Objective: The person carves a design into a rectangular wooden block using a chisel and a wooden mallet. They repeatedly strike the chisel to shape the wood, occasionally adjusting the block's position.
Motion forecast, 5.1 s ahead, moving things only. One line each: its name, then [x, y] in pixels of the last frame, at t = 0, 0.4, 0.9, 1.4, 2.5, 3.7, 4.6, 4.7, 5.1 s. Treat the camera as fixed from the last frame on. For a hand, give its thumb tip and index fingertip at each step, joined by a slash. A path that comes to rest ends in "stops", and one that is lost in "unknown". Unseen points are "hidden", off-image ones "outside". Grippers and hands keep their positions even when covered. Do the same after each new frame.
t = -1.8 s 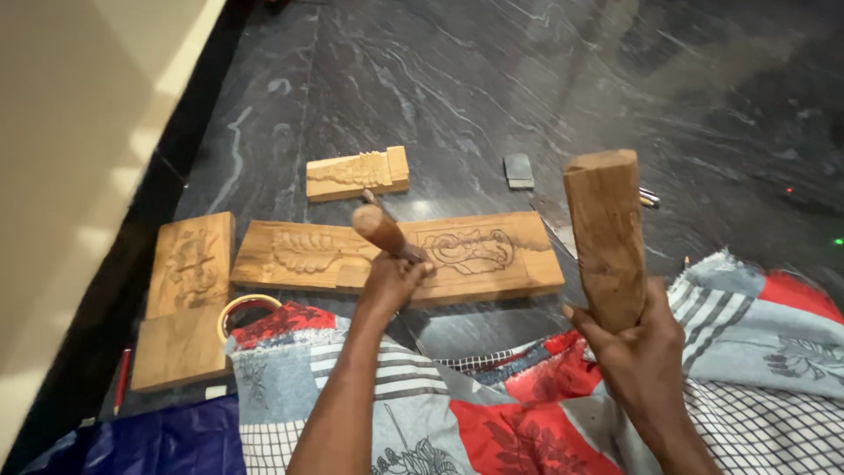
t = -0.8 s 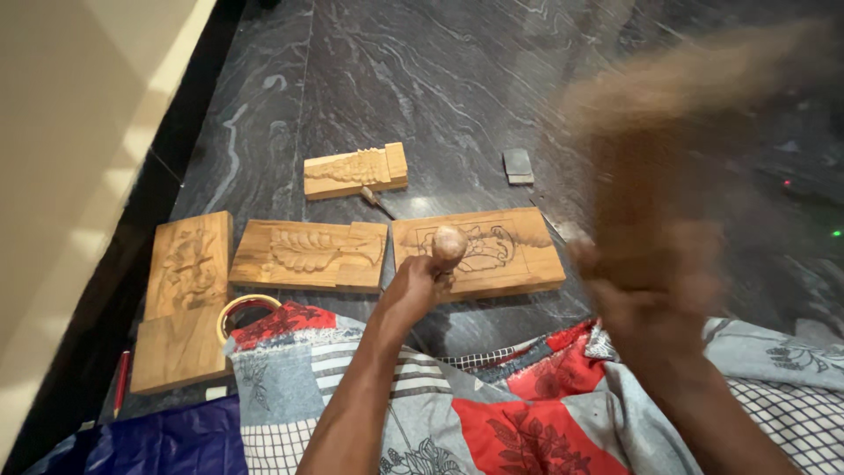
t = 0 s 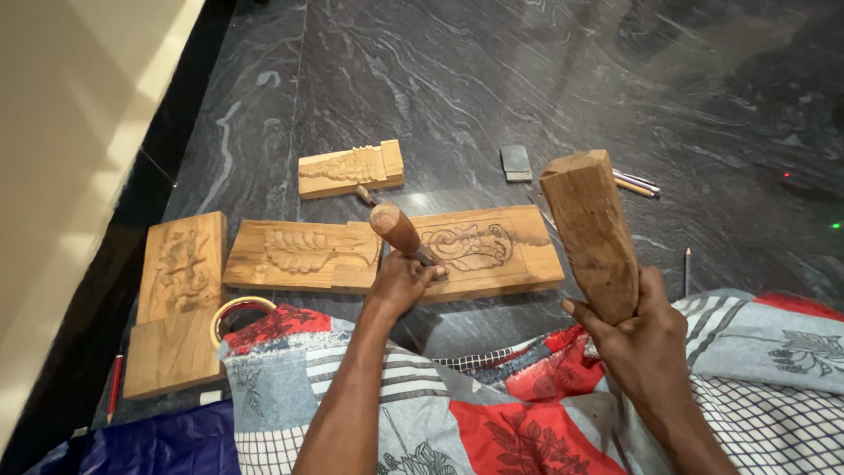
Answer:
wooden mallet: [593, 243] [590, 243] [586, 243] [603, 240] [613, 232] [614, 242] [525, 248] [561, 245] [615, 243]
large wooden-handled chisel: [411, 245] [410, 245] [454, 244] [422, 242] [415, 243] [417, 241] [456, 262] [454, 257] [430, 240]
left hand: [441, 269]/[435, 266] [446, 270]/[441, 267] [451, 271]/[451, 271] [444, 269]/[442, 267] [444, 267]/[438, 263] [447, 264]/[446, 264] [456, 274]/[468, 267] [456, 271]/[464, 270] [456, 264]/[450, 262]
right hand: [571, 304]/[618, 288] [569, 306]/[612, 285] [567, 308]/[606, 288] [573, 301]/[618, 282] [584, 296]/[631, 279] [589, 308]/[630, 281] [578, 303]/[597, 267] [576, 309]/[610, 269] [590, 307]/[636, 281]

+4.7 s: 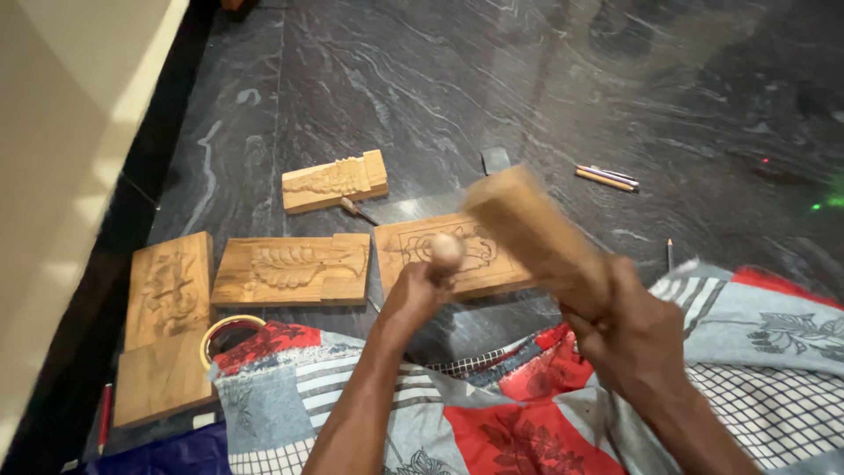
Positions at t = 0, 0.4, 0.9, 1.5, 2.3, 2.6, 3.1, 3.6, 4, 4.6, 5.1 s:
wooden mallet: [543, 247] [596, 242] [592, 241] [517, 238] [594, 238] [634, 208] [588, 218] [619, 233] [618, 232] [653, 204] [510, 223]
large wooden-handled chisel: [442, 264] [417, 249] [420, 247] [456, 260] [429, 242] [451, 244] [435, 241] [431, 241] [435, 241] [446, 242] [455, 248]
left hand: [444, 278]/[452, 276] [444, 271]/[438, 269] [446, 272]/[439, 270] [455, 275]/[452, 274] [452, 266]/[448, 266] [459, 270]/[455, 270] [455, 267]/[452, 270] [455, 267]/[451, 266] [458, 264]/[456, 264] [462, 267]/[462, 267] [463, 270]/[461, 276]
right hand: [562, 309]/[591, 268] [575, 307]/[618, 278] [572, 309]/[611, 281] [573, 285]/[591, 248] [577, 305]/[617, 280] [588, 280]/[638, 256] [574, 287]/[612, 251] [590, 300]/[638, 274] [588, 302]/[634, 274] [599, 284]/[657, 250] [582, 262]/[590, 227]

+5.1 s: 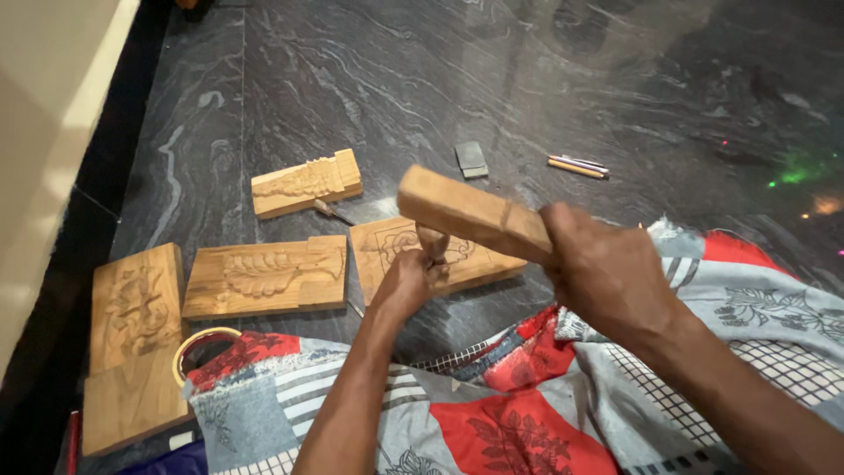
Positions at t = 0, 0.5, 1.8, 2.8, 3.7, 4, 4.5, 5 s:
wooden mallet: [485, 220] [626, 214] [521, 232] [617, 216] [834, 170] [820, 124] [625, 225] [645, 220]
large wooden-handled chisel: [434, 248] [410, 245] [463, 257] [439, 238] [458, 245] [453, 246] [412, 237] [427, 234]
left hand: [443, 269]/[441, 276] [438, 266]/[433, 268] [451, 271]/[457, 268] [451, 262]/[450, 265] [457, 264]/[455, 260] [456, 261]/[460, 251] [437, 253]/[442, 253] [449, 256]/[450, 257]
right hand: [557, 256]/[564, 221] [589, 282]/[637, 263] [582, 266]/[606, 228] [585, 284]/[628, 254] [712, 173]/[756, 233] [694, 174]/[723, 218] [599, 294]/[646, 273] [609, 286]/[654, 258]

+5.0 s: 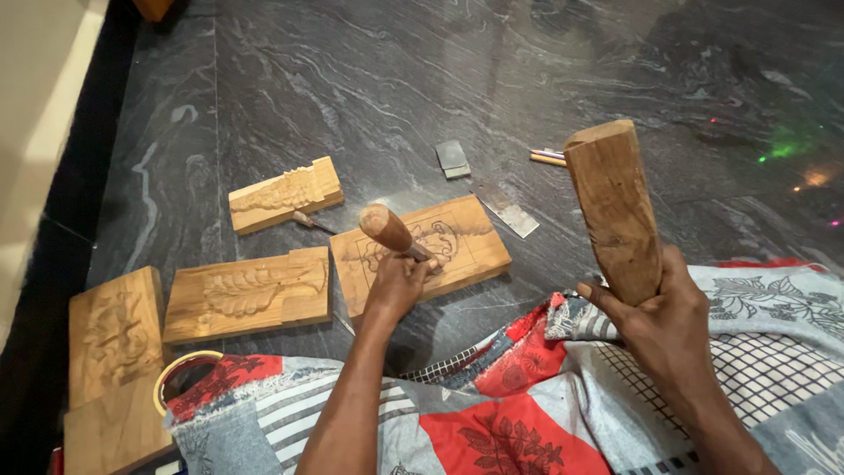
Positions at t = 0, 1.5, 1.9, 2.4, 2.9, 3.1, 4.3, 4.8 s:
wooden mallet: [617, 218] [791, 150] [593, 210] [617, 205] [687, 167] [697, 141] [647, 200] [526, 219]
large wooden-handled chisel: [404, 241] [455, 251] [411, 240] [405, 239] [450, 245] [459, 247] [420, 235] [470, 248]
left hand: [428, 263]/[429, 263] [442, 271]/[446, 270] [439, 262]/[438, 264] [436, 259]/[442, 259] [453, 263]/[453, 263] [457, 266]/[455, 264] [448, 255]/[451, 256] [458, 264]/[460, 262]
right hand: [585, 288]/[628, 256] [643, 224]/[687, 226] [578, 277]/[621, 246] [589, 275]/[635, 255] [616, 252]/[674, 224] [600, 250]/[619, 231] [595, 271]/[632, 237] [587, 254]/[605, 218]

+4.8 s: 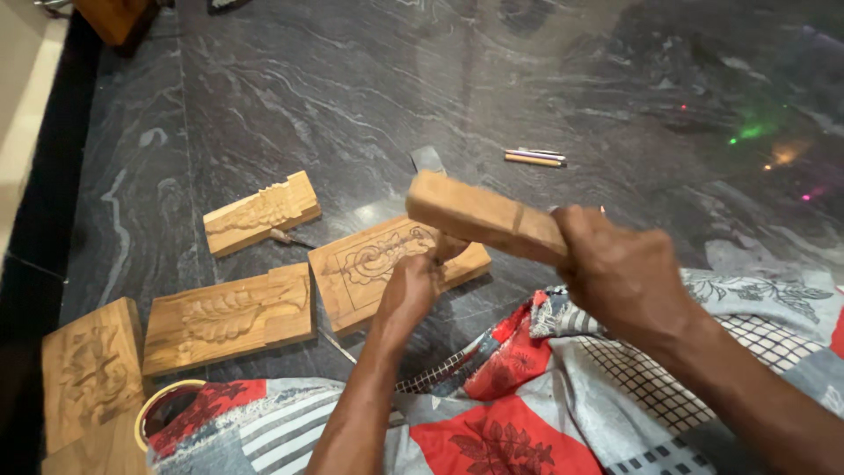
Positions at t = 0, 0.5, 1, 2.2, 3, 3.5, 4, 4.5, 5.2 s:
wooden mallet: [494, 222] [610, 203] [602, 205] [606, 196] [601, 200] [522, 222] [608, 206] [603, 205] [599, 195]
large wooden-handled chisel: [446, 251] [388, 239] [398, 238] [403, 240] [418, 237] [467, 258] [397, 235] [426, 233] [418, 234]
left hand: [435, 268]/[437, 266] [427, 255]/[432, 254] [429, 256]/[434, 259] [431, 257]/[437, 268] [439, 258]/[442, 255] [449, 266]/[461, 249] [432, 251]/[436, 251] [442, 254]/[443, 255] [442, 253]/[443, 260]
right hand: [557, 254]/[572, 218] [574, 277]/[610, 242] [569, 276]/[608, 240] [577, 271]/[618, 238] [574, 270]/[615, 243] [582, 250]/[597, 226] [581, 277]/[621, 244] [577, 275]/[615, 240] [574, 264]/[613, 237]

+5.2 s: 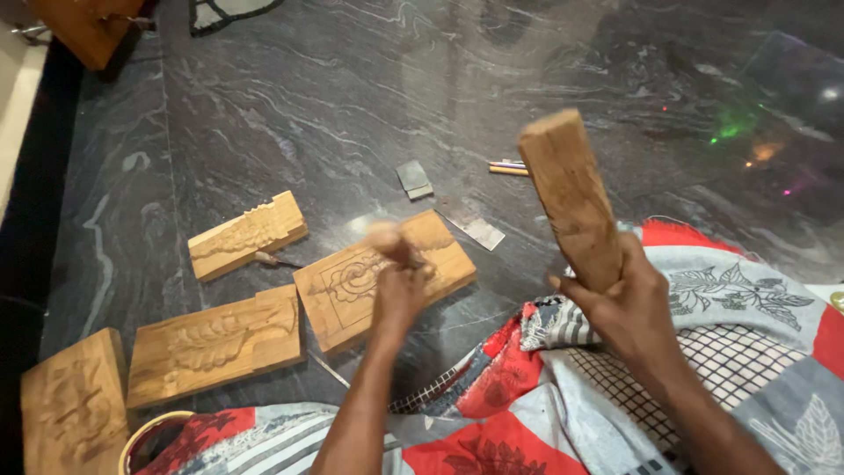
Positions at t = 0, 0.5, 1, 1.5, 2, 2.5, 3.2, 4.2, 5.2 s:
wooden mallet: [574, 207] [571, 211] [571, 210] [475, 210] [552, 229] [488, 275] [467, 202] [472, 211] [532, 257]
large wooden-handled chisel: [401, 251] [389, 250] [413, 246] [441, 249] [328, 228] [292, 228] [397, 308] [337, 306] [316, 279]
wooden block with ink-drawn design: [384, 278] [384, 278] [384, 278] [384, 278] [384, 278] [388, 273] [409, 298] [413, 285] [414, 291]
left hand: [427, 269]/[427, 275] [423, 265]/[431, 266] [432, 270]/[433, 269] [438, 271]/[439, 268] [374, 252]/[382, 255] [312, 258]/[323, 271] [397, 341]/[403, 354] [343, 349]/[353, 356] [333, 291]/[332, 293]
right hand: [554, 278]/[591, 248] [553, 285]/[589, 246] [555, 280]/[591, 247] [541, 242]/[552, 213] [526, 283]/[550, 258] [465, 309]/[469, 299] [447, 240]/[455, 237] [466, 252]/[474, 244] [519, 323]/[521, 298]

